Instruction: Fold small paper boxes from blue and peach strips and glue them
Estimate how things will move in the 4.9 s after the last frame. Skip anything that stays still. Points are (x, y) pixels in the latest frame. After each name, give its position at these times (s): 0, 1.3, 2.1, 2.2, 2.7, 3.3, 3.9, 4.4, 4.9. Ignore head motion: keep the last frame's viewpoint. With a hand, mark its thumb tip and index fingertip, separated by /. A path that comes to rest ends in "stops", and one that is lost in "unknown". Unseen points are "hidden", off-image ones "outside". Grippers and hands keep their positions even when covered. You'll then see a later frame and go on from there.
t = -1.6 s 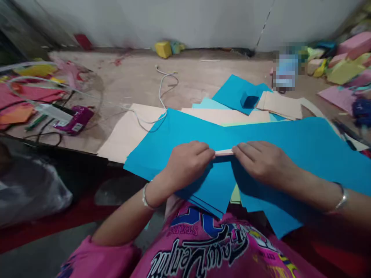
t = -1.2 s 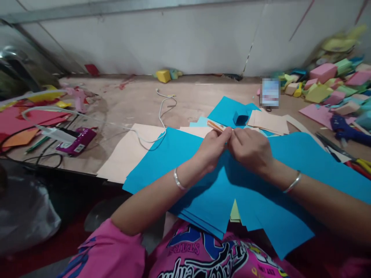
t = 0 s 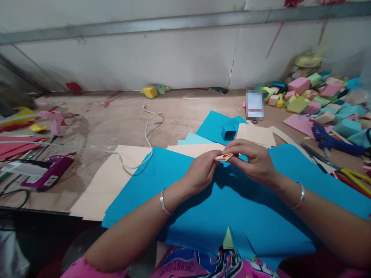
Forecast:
small folded peach paper: (224, 158) (229, 159) (233, 155) (233, 154) (230, 153) (232, 149) (229, 151) (225, 146) (225, 146)
left hand: (220, 160)/(227, 157) (225, 164)/(231, 163) (225, 164)/(229, 170) (224, 163)/(228, 170) (229, 170)/(227, 155) (229, 166)/(227, 159) (227, 162)/(220, 165) (220, 155)/(217, 156) (219, 153)/(213, 156)
right hand: (227, 158)/(223, 156) (234, 156)/(233, 158) (242, 141)/(242, 141) (243, 140)/(242, 141) (244, 136)/(241, 141) (243, 134)/(244, 143) (238, 138)/(240, 146) (237, 136)/(239, 146) (242, 138)/(241, 144)

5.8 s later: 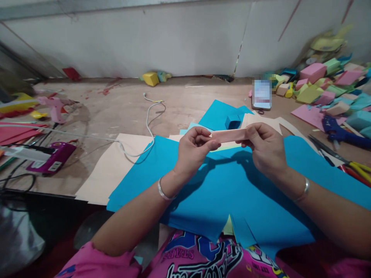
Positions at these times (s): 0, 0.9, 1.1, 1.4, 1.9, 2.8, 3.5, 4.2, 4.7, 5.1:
small folded peach paper: (228, 136) (219, 150) (216, 162) (213, 174) (215, 171) (215, 170) (209, 172) (214, 169) stops
left hand: (221, 143)/(210, 135) (213, 150)/(211, 153) (209, 159)/(208, 164) (201, 171)/(202, 177) (208, 172)/(207, 175) (209, 176)/(210, 173) (191, 186)/(194, 172) (217, 202)/(208, 174) (216, 201)/(210, 175) (212, 197)/(210, 178)
right hand: (248, 127)/(246, 133) (229, 150)/(228, 152) (226, 161)/(230, 168) (221, 168)/(226, 176) (220, 164)/(222, 164) (222, 173)/(222, 174) (224, 173)/(217, 165) (219, 187)/(211, 180) (238, 177)/(237, 185) (236, 170)/(235, 177)

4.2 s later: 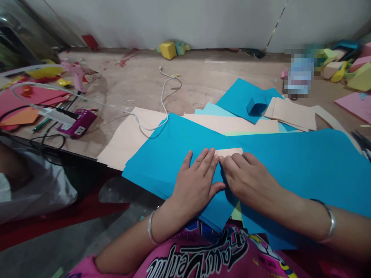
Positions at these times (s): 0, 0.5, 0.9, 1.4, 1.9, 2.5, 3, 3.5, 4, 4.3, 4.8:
small folded peach paper: (227, 153) (226, 155) (226, 155) (219, 156) (211, 155) (214, 164) (214, 164) (215, 163) (214, 161) (214, 160) (214, 155)
left hand: (226, 185)/(219, 157) (225, 184)/(222, 158) (221, 180)/(221, 161) (215, 179)/(215, 158) (205, 178)/(208, 157) (214, 170)/(210, 167) (199, 157)/(203, 143) (203, 166)/(205, 167) (211, 179)/(207, 169) (217, 184)/(208, 173) (215, 177)/(212, 169)
right hand: (230, 171)/(222, 164) (253, 164)/(249, 172) (252, 157)/(249, 164) (229, 155)/(224, 144) (226, 154)/(225, 157) (232, 158)/(226, 165) (236, 153)/(227, 160) (227, 168)/(229, 174) (228, 176)/(224, 172) (229, 174)/(224, 173) (227, 168)/(223, 169)

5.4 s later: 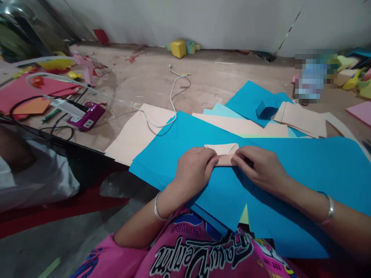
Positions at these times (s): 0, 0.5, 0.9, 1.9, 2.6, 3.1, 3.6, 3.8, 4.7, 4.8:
small folded peach paper: (223, 154) (224, 155) (223, 155) (226, 162) (225, 161) (242, 121) (254, 132) (255, 136) (257, 140) (257, 140)
left hand: (216, 159)/(214, 161) (217, 158)/(213, 159) (214, 158)/(210, 154) (219, 161)/(215, 166) (220, 171)/(215, 167) (266, 121)/(263, 126) (254, 145)/(256, 145) (254, 147)/(252, 151) (266, 146)/(256, 156) (265, 146)/(254, 157)
right hand: (233, 158)/(237, 163) (232, 158)/(239, 164) (232, 157)/(235, 147) (238, 162)/(234, 162) (241, 163)/(232, 159) (253, 146)/(251, 142) (266, 135)/(266, 118) (260, 140)/(257, 130) (264, 142)/(266, 142) (264, 142)/(268, 145)

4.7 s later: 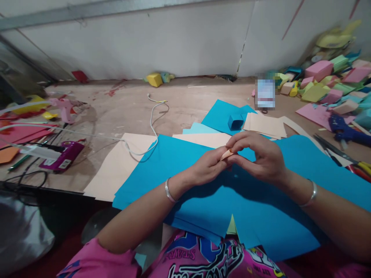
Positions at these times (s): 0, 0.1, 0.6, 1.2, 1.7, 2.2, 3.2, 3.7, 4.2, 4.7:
small folded peach paper: (227, 154) (227, 155) (230, 154) (228, 151) (229, 153) (228, 156) (228, 150) (228, 150) (229, 142) (222, 153)
left hand: (235, 158)/(231, 168) (234, 158)/(230, 169) (236, 160)/(233, 172) (233, 156)/(230, 168) (233, 157)/(231, 167) (234, 159)/(231, 170) (232, 154)/(227, 150) (231, 152)/(226, 153) (223, 144)/(220, 144) (215, 152)/(215, 155)
right hand: (232, 155)/(232, 156) (231, 156)/(235, 158) (234, 154)/(242, 160) (232, 151)/(231, 146) (231, 153)/(231, 154) (231, 155)/(234, 159) (234, 149)/(231, 151) (230, 154)/(228, 154) (239, 137)/(235, 133) (234, 149)/(231, 153)

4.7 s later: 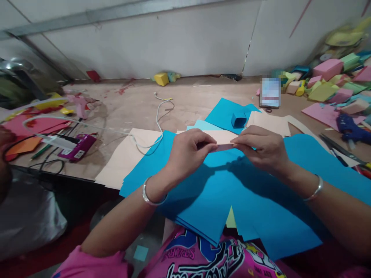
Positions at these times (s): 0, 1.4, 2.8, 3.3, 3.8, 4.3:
small folded peach paper: (223, 147) (212, 163) (216, 165) (213, 167) stops
left hand: (216, 146)/(216, 148) (211, 167)/(206, 156) (211, 171)/(214, 162) (203, 175)/(208, 162) (194, 176)/(200, 161) (194, 177)/(200, 162)
right hand: (235, 143)/(232, 147) (224, 157)/(223, 160) (217, 161)/(224, 165) stops

